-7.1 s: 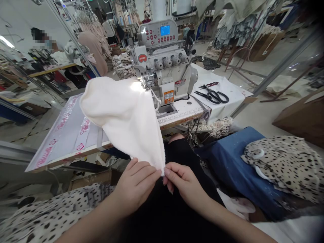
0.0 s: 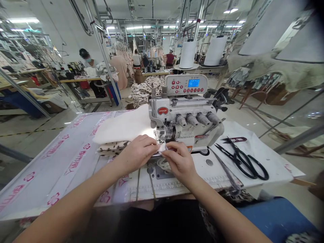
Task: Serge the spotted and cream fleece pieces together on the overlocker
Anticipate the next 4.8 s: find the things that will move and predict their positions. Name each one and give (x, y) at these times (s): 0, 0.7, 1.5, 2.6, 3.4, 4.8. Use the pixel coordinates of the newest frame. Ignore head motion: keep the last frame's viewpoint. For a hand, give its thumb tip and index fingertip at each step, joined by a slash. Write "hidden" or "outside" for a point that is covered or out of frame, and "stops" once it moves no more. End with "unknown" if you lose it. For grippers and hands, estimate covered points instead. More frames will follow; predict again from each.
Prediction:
cream and spotted fleece piece: (126, 131) (123, 129) (113, 135) (21, 218) (43, 200) (54, 210)
left hand: (156, 151)/(161, 149) (153, 140)/(155, 142) (120, 143)/(122, 145) outside (16, 182)/(26, 168) (30, 202)/(46, 187)
right hand: (167, 154)/(162, 154) (171, 162)/(164, 155) (181, 173)/(176, 171) (64, 169)/(79, 169) (66, 155)/(75, 160) unknown

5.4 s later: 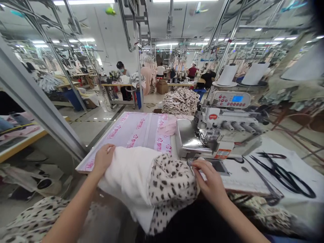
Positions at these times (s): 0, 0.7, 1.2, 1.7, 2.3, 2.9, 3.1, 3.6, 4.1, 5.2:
cream and spotted fleece piece: (149, 181) (146, 182) (170, 177) (162, 176) (164, 180) (165, 178) (165, 178) (161, 176) stops
left hand: (115, 147)/(115, 147) (129, 156)/(130, 153) (103, 143)/(105, 137) (114, 140)/(110, 140) (178, 162)/(174, 159) (175, 161)/(175, 162) (174, 160)/(174, 163) (176, 163)/(177, 164) (177, 164)/(176, 165) (170, 164)/(168, 165)
right hand: (194, 170)/(189, 167) (180, 186)/(174, 176) (220, 153)/(223, 162) (210, 142)/(214, 149) (207, 148)/(209, 156) (205, 148)/(206, 155) (205, 150)/(203, 152) (182, 166)/(179, 167) (183, 166)/(181, 170) (192, 165)/(186, 163)

